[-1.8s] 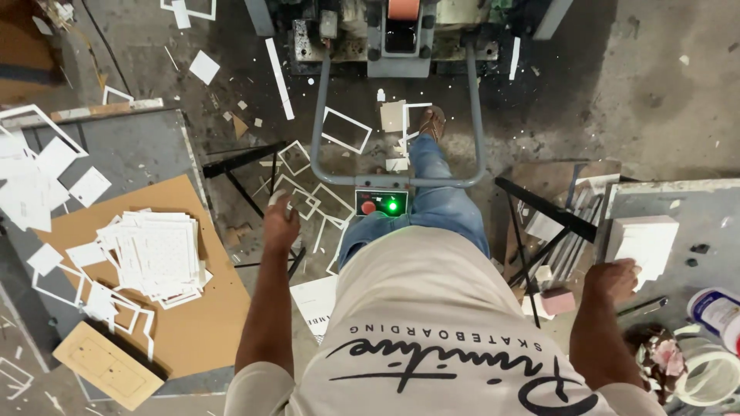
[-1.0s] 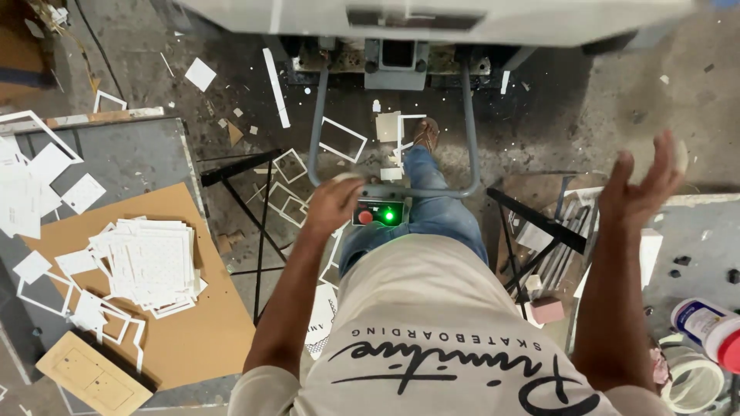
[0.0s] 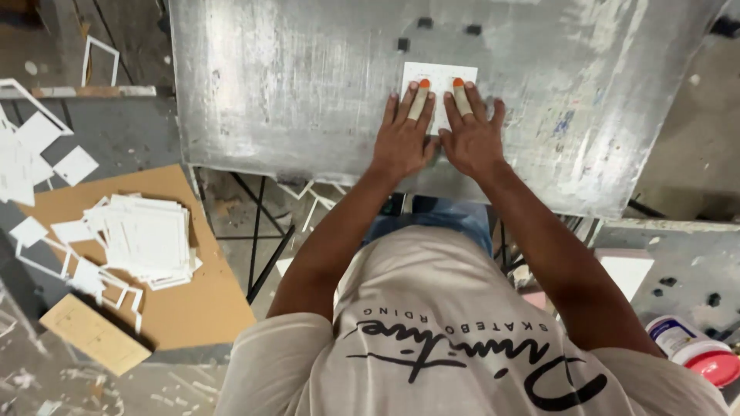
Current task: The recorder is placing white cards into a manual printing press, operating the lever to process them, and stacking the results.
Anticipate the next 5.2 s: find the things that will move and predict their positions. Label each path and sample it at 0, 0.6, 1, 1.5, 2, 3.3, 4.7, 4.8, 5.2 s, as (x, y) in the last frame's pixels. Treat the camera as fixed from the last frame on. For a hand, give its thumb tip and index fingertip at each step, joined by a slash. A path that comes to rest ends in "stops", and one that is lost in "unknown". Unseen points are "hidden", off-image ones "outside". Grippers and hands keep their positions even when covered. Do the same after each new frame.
white printed card: (439, 97) (413, 161) (403, 163) (432, 153) (439, 147) (440, 131) (449, 128) stops
left hand: (434, 143)/(428, 97) (404, 199)/(410, 200) (399, 188)/(404, 188) (409, 162)/(412, 160) (417, 140)/(425, 126) (416, 144)/(422, 141) (417, 146)/(428, 140) (419, 145)/(429, 142) (423, 147)/(430, 147)
right hand: (443, 135)/(449, 101) (422, 185)/(428, 156) (419, 183)/(428, 159) (429, 145)/(429, 106) (429, 130)/(437, 110) (432, 142)/(449, 91) (434, 146)/(452, 106) stops

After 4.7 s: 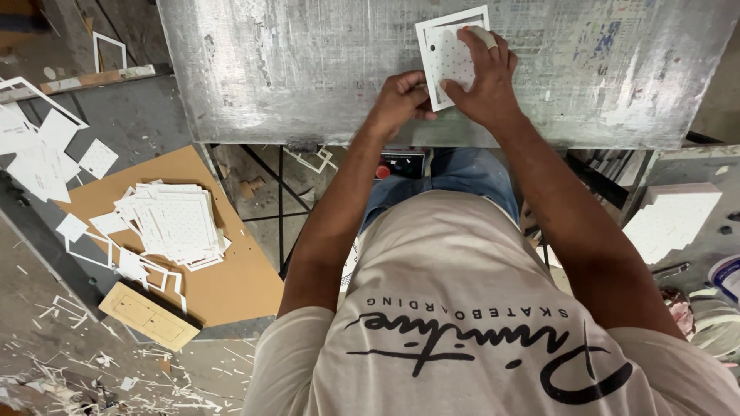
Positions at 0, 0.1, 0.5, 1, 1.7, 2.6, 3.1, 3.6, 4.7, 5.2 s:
white printed card: (456, 58) (456, 58) (456, 59) (456, 57) (436, 55) (135, 203) stops
white printed card: hidden hidden hidden hidden hidden hidden hidden hidden (667, 228) (580, 33)
left hand: (428, 89)/(439, 81) (430, 88)/(440, 84) (434, 89)/(441, 89) (438, 85)/(436, 90) (412, 66)/(418, 70) (180, 230)/(189, 230) (253, 179)/(252, 173) (395, 145)/(389, 100) (352, 177)/(353, 170) (395, 174)/(394, 170)
right hand: (445, 87)/(462, 35) (445, 86)/(462, 31) (446, 90)/(462, 31) (447, 89)/(462, 36) (453, 90)/(469, 41) (539, 91)/(555, 57) (358, 196)/(342, 176) (576, 120)/(582, 101) (658, 225)/(668, 221) (575, 73)/(571, 53)

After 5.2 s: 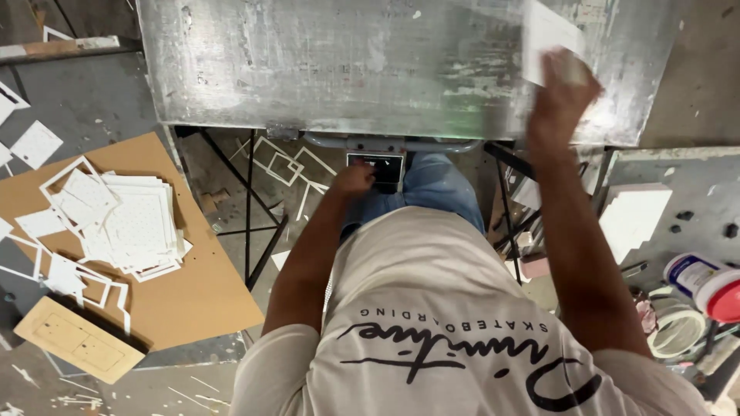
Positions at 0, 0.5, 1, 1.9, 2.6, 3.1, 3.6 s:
white printed card: (552, 44) outside outside hidden hidden hidden hidden
white printed card: hidden hidden hidden hidden (638, 226) (656, 246) hidden
left hand: (372, 179)/(370, 175) (377, 196)/(376, 177) (376, 191)/(375, 175) (355, 177)/(351, 171) (333, 182)/(328, 172) (341, 174)/(337, 169) (500, 6)/outside
right hand: (547, 81)/(544, 61) (419, 37)/(410, 12) (396, 38)/outside outside (602, 241)/(611, 238) (665, 257)/(657, 254) unknown

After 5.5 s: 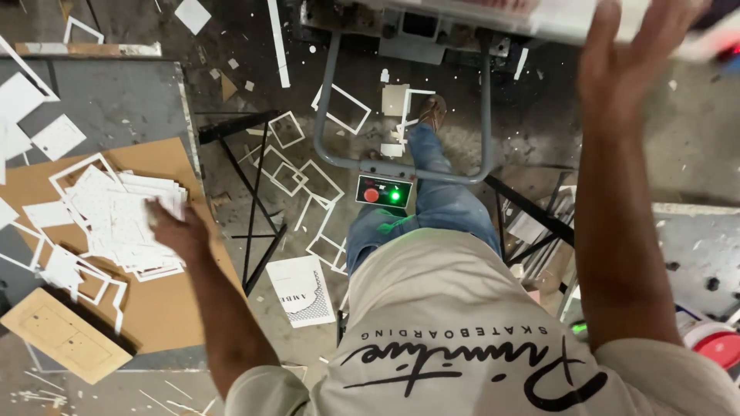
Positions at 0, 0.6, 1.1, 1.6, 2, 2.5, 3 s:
white printed card: hidden hidden hidden outside (484, 22) (391, 117) (45, 177)
white printed card: hidden (638, 266) (606, 272) outside (631, 5) (450, 5) outside
left hand: (188, 204)/(154, 196) (327, 204)/(326, 187) (343, 171)/(345, 155) (498, 106)/(518, 85) (496, 98)/(484, 34) (377, 151)/(395, 129) (99, 174)/(75, 166)

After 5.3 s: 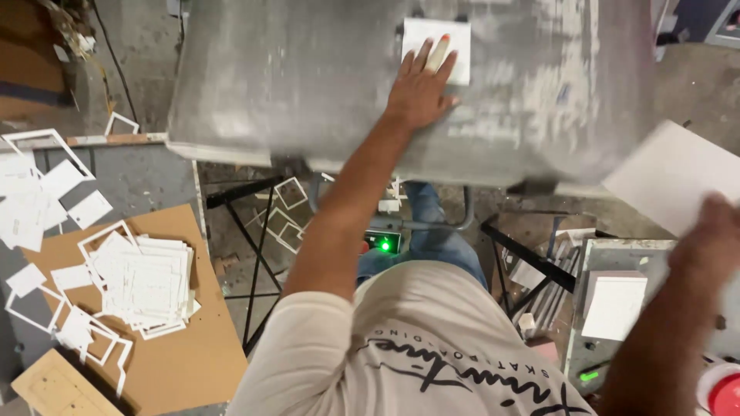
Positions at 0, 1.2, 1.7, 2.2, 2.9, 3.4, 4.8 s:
white printed card: (436, 51) (125, 212) (137, 290) (146, 276) (146, 276) (146, 276) hidden
white printed card: hidden (407, 100) (421, 42) hidden hidden hidden (132, 232)
white printed card: hidden hidden hidden (616, 306) (616, 303) (684, 299) (377, 88)
left hand: (454, 104)/(451, 59) (128, 227)/(130, 228) (183, 282)/(149, 282) (299, 248)/(296, 236) (317, 228)/(319, 214) (404, 142)/(420, 124) (137, 240)/(122, 225)

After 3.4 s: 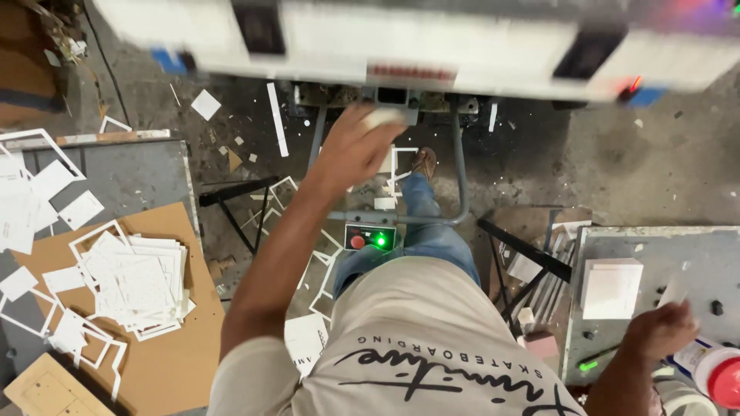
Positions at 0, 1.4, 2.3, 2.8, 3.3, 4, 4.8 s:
white printed card: hidden (119, 241) (122, 292) stops
white printed card: (673, 291) (361, 89) hidden hidden hidden (395, 113) (179, 202)
white printed card: hidden hidden (590, 301) (606, 305) (637, 309) (560, 141) (360, 104)
left hand: (387, 142)/(402, 124) (123, 249)/(106, 234) (293, 257)/(285, 241) (304, 250)/(300, 234) (323, 220)/(328, 205) (425, 161)/(403, 112) (189, 228)/(187, 207)
right hand: (680, 306)/(682, 302) (368, 126)/(361, 101) (520, 227)/(563, 204) (574, 312)/(602, 304) (643, 319)/(645, 317) (579, 169)/(574, 158) (381, 132)/(369, 120)

